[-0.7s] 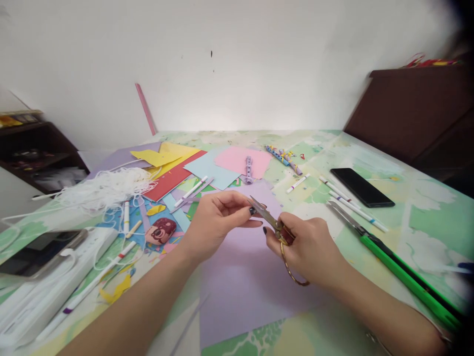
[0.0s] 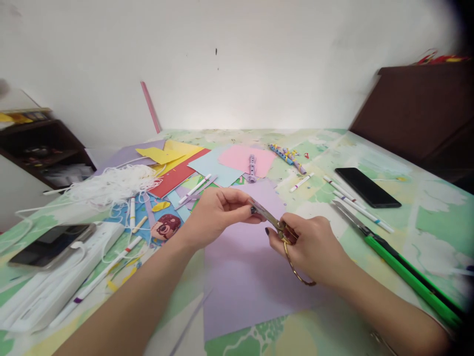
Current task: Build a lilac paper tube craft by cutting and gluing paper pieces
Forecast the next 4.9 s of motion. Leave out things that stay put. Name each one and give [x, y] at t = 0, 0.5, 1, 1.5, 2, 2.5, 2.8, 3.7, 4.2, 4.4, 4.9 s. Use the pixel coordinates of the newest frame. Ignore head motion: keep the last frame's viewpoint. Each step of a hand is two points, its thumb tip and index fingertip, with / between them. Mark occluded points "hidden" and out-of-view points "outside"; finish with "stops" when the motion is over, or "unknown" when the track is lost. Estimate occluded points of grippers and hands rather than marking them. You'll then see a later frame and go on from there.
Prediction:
gold-handled scissors: [282, 230] [282, 230] [283, 230] [283, 228] [283, 228] [283, 228] [283, 227] [290, 221] [294, 218] [289, 218] [295, 218]
small lilac paper piece: [258, 213] [258, 213] [258, 212] [260, 211] [262, 209] [262, 209] [262, 210] [264, 208] [269, 218] stops
left hand: [259, 209]/[265, 208] [258, 210]/[263, 209] [258, 209]/[263, 209] [259, 208]/[266, 206] [262, 206]/[269, 202] [261, 207]/[267, 201] [262, 208]/[266, 201] [262, 208]/[264, 207] [267, 220]/[275, 221] [267, 222]/[275, 222] [260, 220]/[276, 216]
right hand: [273, 231]/[291, 243] [273, 232]/[291, 243] [273, 232]/[291, 243] [274, 231]/[294, 241] [274, 228]/[294, 239] [275, 227]/[297, 239] [275, 227]/[297, 239] [274, 221]/[287, 233] [271, 220]/[274, 223] stops

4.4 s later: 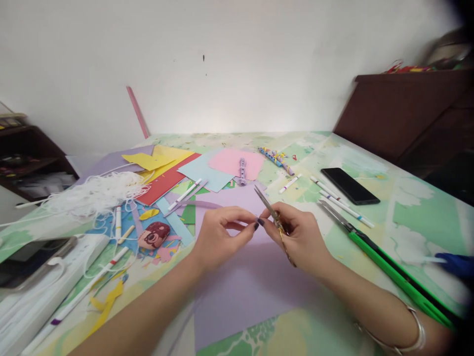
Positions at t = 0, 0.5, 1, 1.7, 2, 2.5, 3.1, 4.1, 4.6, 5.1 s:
gold-handled scissors: [276, 220] [281, 219] [283, 217] [282, 216] [281, 218] [278, 217] [273, 217] [281, 206] [278, 204] [286, 199]
small lilac paper piece: [258, 221] [255, 219] [261, 216] [259, 218] [260, 219] [256, 220] [256, 228] [263, 212] hidden hidden
left hand: [256, 225]/[263, 224] [249, 223]/[263, 218] [252, 234]/[272, 221] [254, 217]/[262, 219] [263, 226]/[262, 219] [256, 215]/[257, 217] [259, 236]/[256, 228] [251, 223]/[252, 221] unknown
right hand: [263, 223]/[264, 225] [261, 221]/[263, 224] [264, 225]/[267, 224] [263, 221]/[267, 224] [262, 222]/[264, 225] [260, 220]/[264, 224] [264, 228]/[262, 226] [271, 212]/[270, 215] [275, 212]/[274, 215] [282, 205]/[278, 206]

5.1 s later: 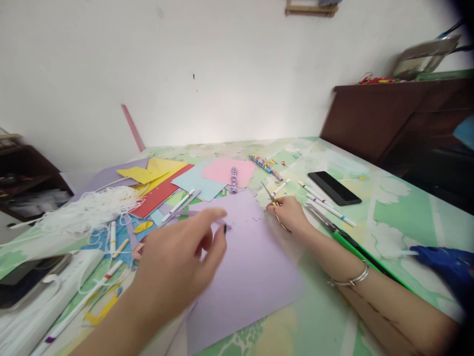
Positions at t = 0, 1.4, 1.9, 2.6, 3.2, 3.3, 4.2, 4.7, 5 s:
gold-handled scissors: [275, 204] [291, 209] stops
small lilac paper piece: hidden [243, 228] [240, 224] [236, 218] [241, 223] stops
left hand: [210, 237]/[216, 220] [242, 237]/[247, 217] [245, 234]/[242, 214] [233, 221]/[235, 220] [240, 228]/[238, 226] [241, 229]/[239, 226] [241, 230]/[240, 226] [239, 232]/[239, 221] [237, 232]/[239, 219]
right hand: [271, 210]/[268, 211] [250, 226]/[246, 226] [249, 226]/[244, 228] [262, 208]/[255, 204] [244, 228]/[245, 224] [244, 228]/[245, 225] [247, 230]/[251, 227] [247, 229]/[254, 227] [247, 226]/[254, 223]

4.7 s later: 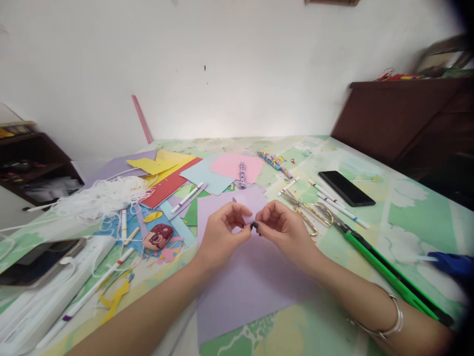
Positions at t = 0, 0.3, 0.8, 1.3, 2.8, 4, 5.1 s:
gold-handled scissors: [305, 207] [305, 207] [305, 207] [305, 207] [264, 230] [264, 229] [285, 203]
long lilac paper strip: [234, 201] [234, 201] [234, 201] hidden [223, 211] [223, 222] [210, 252]
left hand: [251, 226]/[251, 215] [248, 226]/[251, 214] [247, 229]/[253, 215] [253, 232]/[254, 235] [229, 194]/[239, 204] [243, 205]/[243, 220] [242, 207]/[238, 216]
right hand: [258, 224]/[266, 222] [259, 221]/[267, 218] [261, 225]/[265, 215] [262, 230]/[259, 231] [274, 212]/[262, 252] [277, 210]/[265, 247] [273, 205]/[279, 209]

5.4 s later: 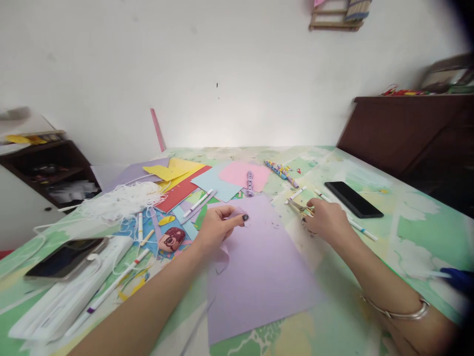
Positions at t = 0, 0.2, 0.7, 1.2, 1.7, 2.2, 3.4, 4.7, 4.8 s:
long lilac paper strip: [222, 257] [221, 261] [223, 268] hidden hidden hidden hidden hidden hidden
small lilac paper snippet: [248, 220] [255, 225] [262, 230] [265, 228] [269, 230] [263, 230] [264, 228] [263, 236] [263, 236]
left hand: [250, 215]/[244, 221] [255, 221]/[248, 229] [267, 235]/[259, 242] [254, 220]/[252, 233] [268, 235]/[268, 227] [263, 234]/[261, 236] [267, 233]/[262, 228] [257, 239]/[259, 241] [256, 240]/[259, 241]
right hand: [309, 216]/[308, 215] [290, 219]/[283, 214] [269, 233]/[265, 235] [270, 232]/[268, 233] [272, 233]/[271, 232] [270, 234]/[267, 232] [271, 233]/[266, 229] [270, 237]/[279, 229] [271, 237]/[279, 230]

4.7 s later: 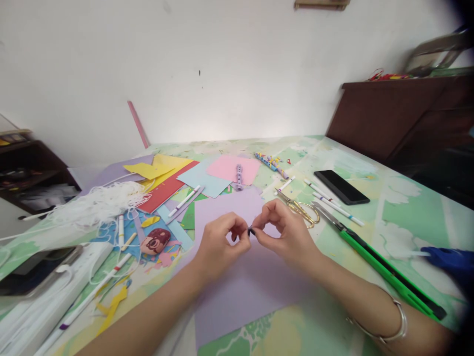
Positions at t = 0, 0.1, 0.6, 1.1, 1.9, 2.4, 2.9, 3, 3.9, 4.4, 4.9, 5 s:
gold-handled scissors: [296, 206] [296, 206] [296, 206] [294, 205] [270, 210] [259, 226] stops
small lilac paper snippet: [250, 231] [250, 231] [250, 233] [248, 225] [242, 217] [240, 219] [239, 219] [239, 219] [238, 220] [235, 222] stops
left hand: [244, 234]/[246, 237] [243, 235]/[246, 236] [246, 234]/[250, 232] [248, 220]/[245, 221] [240, 214]/[239, 212] [239, 214]/[238, 212] [239, 213]/[238, 212] [239, 213]/[238, 212] [239, 217]/[235, 216] [236, 222]/[235, 220] [234, 225]/[234, 222] [233, 226]/[234, 223]
right hand: [257, 231]/[265, 223] [258, 232]/[265, 224] [259, 231]/[262, 222] [296, 208]/[294, 205] [264, 218]/[270, 214] [253, 233]/[263, 233] [255, 232]/[265, 236] [255, 232]/[265, 237] [257, 229]/[266, 235] [259, 230]/[268, 233] stops

